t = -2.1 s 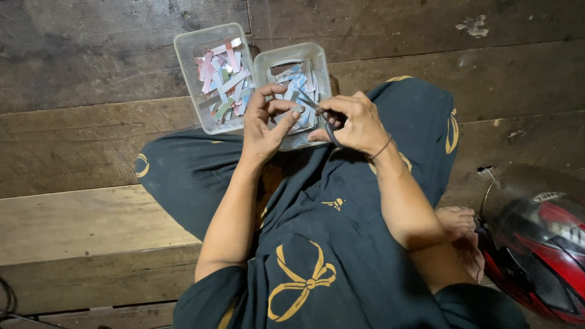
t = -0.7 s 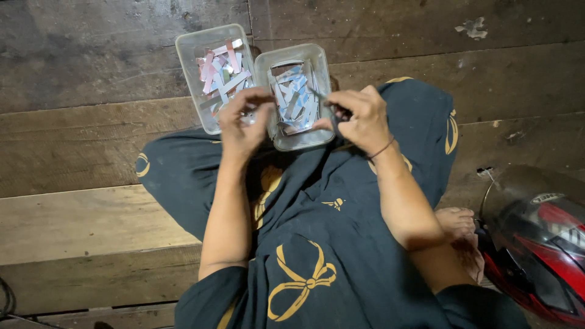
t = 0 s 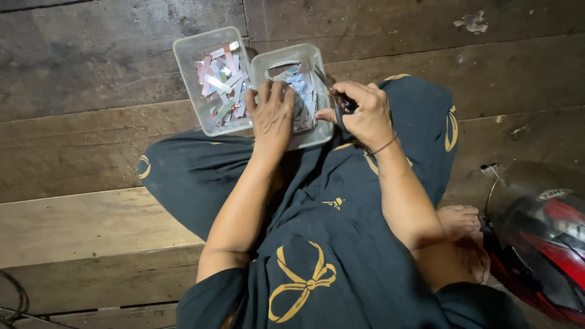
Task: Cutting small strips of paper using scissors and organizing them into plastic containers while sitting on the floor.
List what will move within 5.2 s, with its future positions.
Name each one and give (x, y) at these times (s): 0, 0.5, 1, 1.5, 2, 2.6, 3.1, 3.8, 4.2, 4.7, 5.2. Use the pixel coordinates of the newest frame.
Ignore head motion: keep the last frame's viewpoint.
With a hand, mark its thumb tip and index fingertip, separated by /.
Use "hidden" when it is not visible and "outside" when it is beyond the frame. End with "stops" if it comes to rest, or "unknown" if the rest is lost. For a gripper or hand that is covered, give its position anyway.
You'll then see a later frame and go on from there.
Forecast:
dark-handled scissors: (335, 97) (323, 113) (313, 118) (313, 119) (314, 119) (315, 116) (315, 120) (318, 117) (318, 117) (311, 118) (311, 118)
left hand: (286, 102)/(290, 96) (296, 112)/(294, 103) (300, 115)/(298, 109) (298, 116)/(298, 112) (300, 117)/(298, 112) (292, 111)/(281, 86) (294, 115)/(285, 96) (289, 111)/(274, 102) (285, 110)/(270, 104) (291, 112)/(277, 91) (295, 116)/(281, 98)
right hand: (314, 113)/(330, 95) (303, 129)/(318, 106) (298, 140)/(314, 113) (298, 140)/(314, 114) (300, 134)/(315, 116) (302, 139)/(315, 114) (302, 141)/(316, 116) (304, 140)/(311, 122) (302, 136)/(309, 122) (295, 139)/(312, 115) (295, 140)/(312, 115)

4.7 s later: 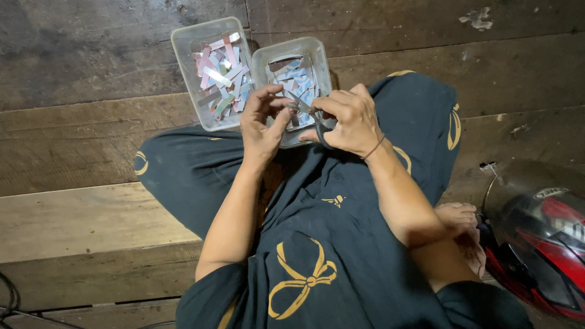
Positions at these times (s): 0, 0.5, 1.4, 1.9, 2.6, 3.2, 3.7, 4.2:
dark-handled scissors: (314, 114) (314, 115) (321, 106) (317, 117) (315, 118) (330, 96) (332, 92) (338, 108)
left hand: (293, 108)/(280, 86) (298, 112)/(283, 93) (300, 110)/(282, 92) (295, 114)/(283, 93) (296, 116)/(284, 97) (268, 89)/(273, 92) (291, 101)/(298, 90) (301, 120)/(302, 108)
right hand: (297, 136)/(315, 111) (297, 136)/(315, 111) (305, 127)/(319, 107) (302, 139)/(318, 114) (303, 140)/(316, 116) (311, 114)/(328, 91) (313, 110)/(330, 89) (320, 129)/(333, 107)

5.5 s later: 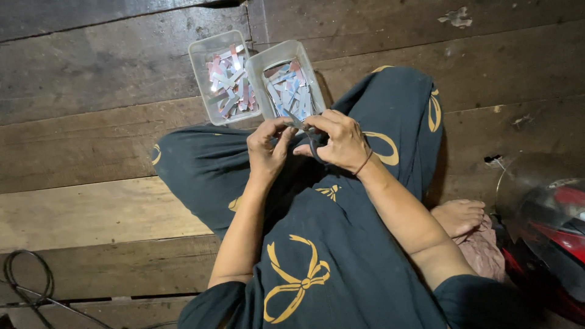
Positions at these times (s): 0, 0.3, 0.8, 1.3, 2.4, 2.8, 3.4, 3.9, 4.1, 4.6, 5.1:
pale blue paper strip: (292, 126) (290, 125) (288, 123) (283, 119) (280, 123) (280, 121) (284, 122) (287, 124) (287, 124) (288, 122) (282, 122)
left hand: (295, 126)/(295, 122) (293, 124)/(293, 123) (290, 123)/(290, 124) (286, 123)/(277, 104) (286, 125)/(269, 107) (278, 121)/(266, 118) (285, 123)/(272, 106) (289, 125)/(278, 114) (290, 126)/(278, 116) (292, 124)/(279, 116) (283, 122)/(272, 112)

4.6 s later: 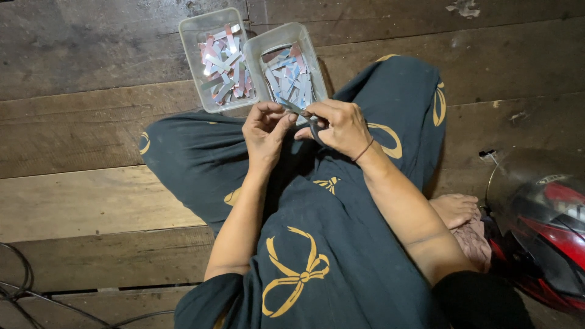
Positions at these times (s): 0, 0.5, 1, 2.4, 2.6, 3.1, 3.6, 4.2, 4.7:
dark-handled scissors: (309, 118) (309, 119) (307, 120) (307, 122) (307, 121) (318, 106) (311, 106) (312, 107) (304, 112)
left hand: (294, 115)/(280, 106) (285, 113)/(273, 102) (290, 115)/(290, 111) (290, 121)/(288, 118) (290, 121)/(289, 119) (249, 83)/(242, 68) (289, 83)/(294, 75) (284, 105)/(282, 99) (278, 116)/(275, 104)
right hand: (295, 133)/(306, 114) (294, 137)/(306, 111) (295, 139)/(303, 112) (297, 142)/(306, 118) (297, 139)/(306, 118) (300, 123)/(308, 99) (299, 124)/(308, 100) (298, 122)/(309, 100) (291, 129)/(304, 108)

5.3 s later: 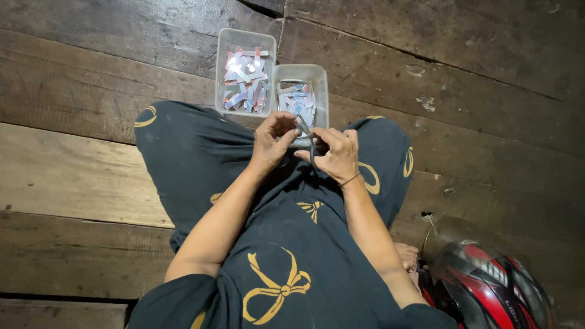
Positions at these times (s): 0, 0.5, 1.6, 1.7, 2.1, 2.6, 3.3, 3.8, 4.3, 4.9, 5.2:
greyish paper strip: (298, 128) (300, 131) (297, 131) (296, 131) (297, 134) (297, 136) (287, 122) (291, 124) (298, 129) stops
left hand: (298, 130)/(294, 116) (298, 133)/(296, 121) (296, 133)/(292, 115) (295, 134)/(292, 116) (293, 137)/(292, 116) (292, 137)/(292, 118) (293, 125)/(281, 114) (288, 121)/(282, 113) (297, 132)/(291, 116) (299, 133)/(293, 120) (300, 133)/(292, 121)
right hand: (295, 153)/(312, 134) (295, 153)/(311, 134) (300, 151)/(311, 139) (299, 153)/(310, 140) (296, 159)/(311, 141) (296, 162)/(309, 142) (300, 153)/(308, 139) (304, 144)/(312, 133) (296, 154)/(311, 136) stops

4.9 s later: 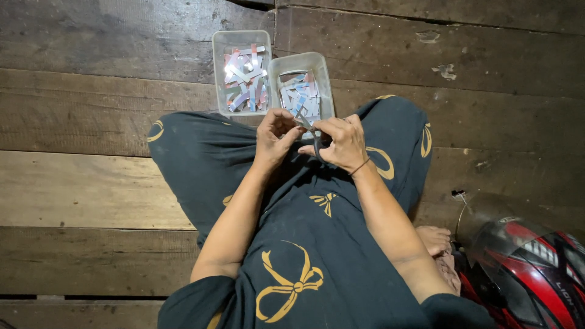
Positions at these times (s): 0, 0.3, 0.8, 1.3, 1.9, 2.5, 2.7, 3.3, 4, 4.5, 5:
dark-handled scissors: (314, 133) (314, 133) (319, 127) (315, 135) (313, 137) (314, 137) (315, 135) (334, 116) (335, 112) (322, 125) (318, 133)
bright blue paper strip: hidden hidden hidden hidden hidden hidden hidden hidden hidden (302, 110) (305, 124)
left hand: (302, 128)/(293, 116) (302, 128)/(292, 117) (303, 127)/(290, 112) (301, 132)/(293, 112) (299, 135)/(292, 115) (296, 134)/(292, 115) (298, 133)/(291, 114) (303, 115)/(307, 113) (314, 114)/(318, 111) (299, 125)/(298, 111) (305, 128)/(304, 117)
right hand: (297, 152)/(312, 130) (300, 150)/(313, 130) (304, 143)/(316, 126) (301, 153)/(314, 133) (302, 155)/(315, 135) (303, 156)/(314, 134) (304, 151)/(315, 134) (316, 126)/(329, 113) (318, 125)/(330, 113) (311, 134)/(319, 122) (303, 149)/(317, 129)

